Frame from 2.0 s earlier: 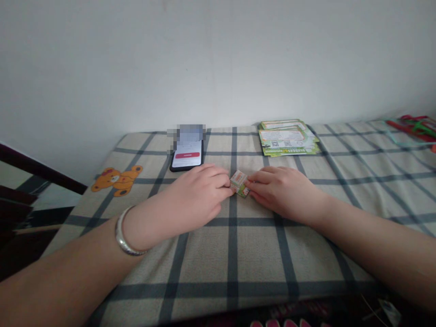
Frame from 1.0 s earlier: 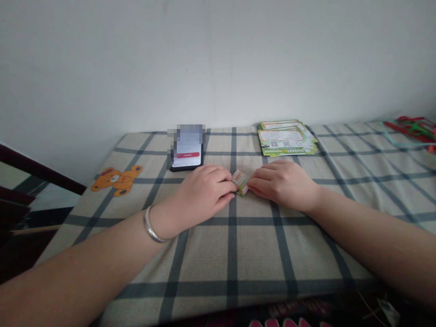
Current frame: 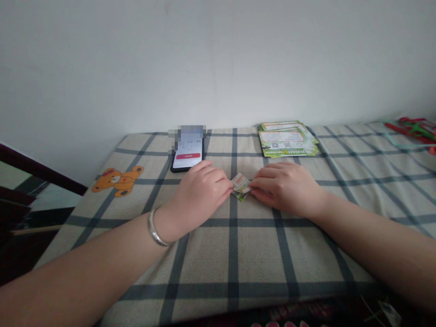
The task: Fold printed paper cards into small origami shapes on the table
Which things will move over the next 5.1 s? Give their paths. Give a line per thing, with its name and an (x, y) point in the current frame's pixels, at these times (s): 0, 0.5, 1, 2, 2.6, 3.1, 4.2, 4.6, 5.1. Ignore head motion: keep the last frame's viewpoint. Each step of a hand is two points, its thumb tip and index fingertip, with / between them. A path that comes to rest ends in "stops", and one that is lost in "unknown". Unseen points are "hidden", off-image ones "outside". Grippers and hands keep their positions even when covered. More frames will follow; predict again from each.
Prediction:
left hand: (232, 188)/(230, 190) (232, 187)/(230, 190) (230, 186)/(225, 191) (234, 188)/(224, 194) (234, 187)/(224, 193) (236, 189)/(238, 188) (223, 200)/(239, 193) (219, 200)/(237, 196) (216, 199)/(234, 201)
right hand: (253, 190)/(255, 189) (255, 187)/(257, 189) (257, 186)/(256, 188) (247, 185)/(257, 188) (243, 183)/(256, 188) (245, 182)/(257, 186) (252, 191)/(243, 193) (257, 189)/(249, 192) (263, 188)/(254, 195)

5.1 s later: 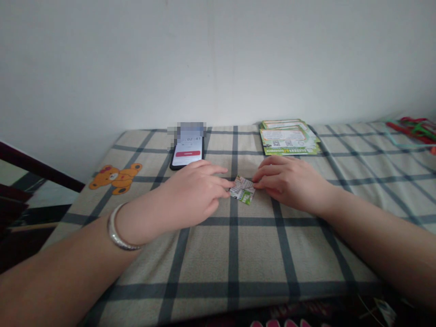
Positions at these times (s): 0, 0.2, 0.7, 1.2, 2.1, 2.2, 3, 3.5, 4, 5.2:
small folded green-and-white printed paper: (243, 190) (242, 190) (243, 189) (244, 193) (241, 200) (241, 198) (244, 183) (240, 188) (240, 192) (242, 184)
left hand: (215, 196)/(234, 199) (215, 194)/(232, 200) (228, 193)/(231, 194) (233, 194)/(241, 180) (236, 193)/(234, 189) (235, 190)/(233, 187) (232, 182)/(234, 182) (228, 185)/(235, 190) (228, 189)/(235, 193) (233, 191)/(229, 193)
right hand: (264, 185)/(255, 192) (265, 186)/(255, 191) (257, 186)/(255, 187) (254, 185)/(250, 184) (250, 190)/(248, 186) (251, 187)/(249, 186) (256, 184)/(253, 183) (257, 194)/(246, 190) (255, 197)/(247, 193) (255, 188)/(259, 190)

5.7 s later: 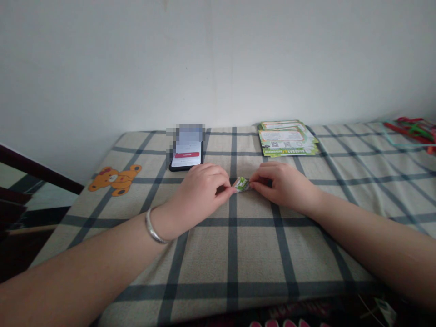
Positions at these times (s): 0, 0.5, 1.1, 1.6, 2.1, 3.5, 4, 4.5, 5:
left hand: (235, 190)/(228, 193) (233, 188)/(226, 192) (235, 188)/(235, 187) (236, 192)/(237, 193) (231, 194)/(241, 191) (228, 200)/(238, 193) (227, 199)/(233, 196) (223, 197)/(234, 195) (231, 195)/(234, 190)
right hand: (253, 185)/(252, 188) (251, 185)/(246, 186) (250, 186)/(244, 186) (250, 185)/(244, 185) (251, 186)/(244, 186) (254, 191)/(249, 192) (260, 188)/(255, 190) unknown

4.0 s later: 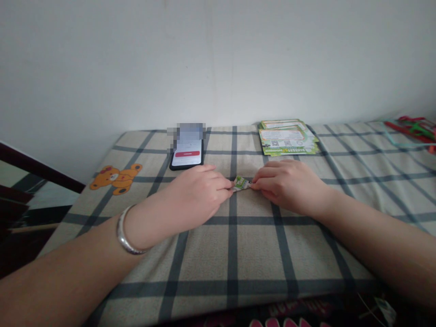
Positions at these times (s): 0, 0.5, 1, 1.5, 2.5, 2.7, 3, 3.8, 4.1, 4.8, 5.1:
left hand: (226, 198)/(233, 195) (222, 196)/(233, 194) (230, 194)/(233, 189) (233, 192)/(236, 185) (234, 182)/(234, 179) (234, 180)/(235, 177) (234, 180)/(237, 175) (242, 183)/(243, 175) (243, 183)/(242, 177) (243, 184)/(246, 178) (240, 186)/(247, 182)

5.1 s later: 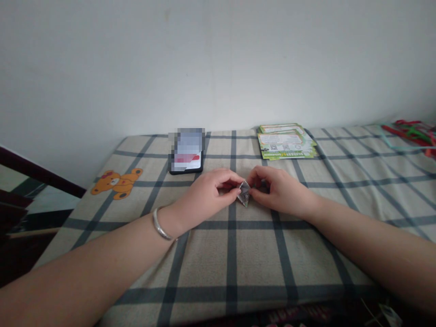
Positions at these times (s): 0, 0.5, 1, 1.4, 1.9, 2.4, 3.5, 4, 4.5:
left hand: (239, 191)/(246, 186) (237, 197)/(247, 195) (236, 200)/(247, 199) (237, 200)/(248, 200) (238, 200)/(243, 201) (237, 199)/(239, 202) (236, 197)/(241, 186) (237, 193)/(237, 189) (241, 192)/(238, 192)
right hand: (252, 193)/(250, 190) (254, 192)/(248, 192) (255, 193)/(249, 194) (254, 193)/(249, 193) (252, 196)/(248, 198) (246, 207)/(247, 196) (244, 203)/(247, 190) (245, 204)/(252, 200) (248, 195)/(252, 195)

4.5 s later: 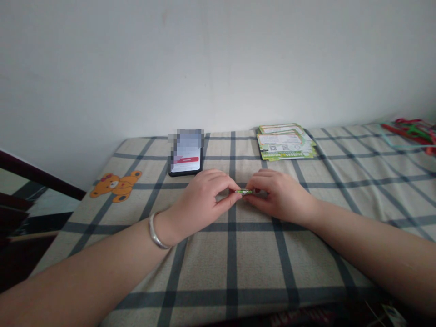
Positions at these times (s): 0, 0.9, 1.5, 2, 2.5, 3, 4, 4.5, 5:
small folded green-and-white printed paper: (245, 193) (242, 188) (241, 189) (242, 189) (240, 190) hidden hidden (242, 186) (240, 182)
left hand: (240, 194)/(237, 195) (238, 191)/(231, 195) (239, 192)/(230, 198) (239, 190)/(236, 190) (239, 192)/(237, 192) (238, 194)/(237, 196) (237, 193)/(241, 194) (234, 190)/(237, 194) (227, 187)/(232, 188)
right hand: (247, 197)/(252, 198) (247, 192)/(250, 194) (247, 191)/(248, 192) (247, 190)/(247, 193) (247, 195)/(243, 195) (248, 196)/(243, 196) (249, 194)/(243, 193) (251, 193)/(247, 194) (254, 190)/(248, 188)

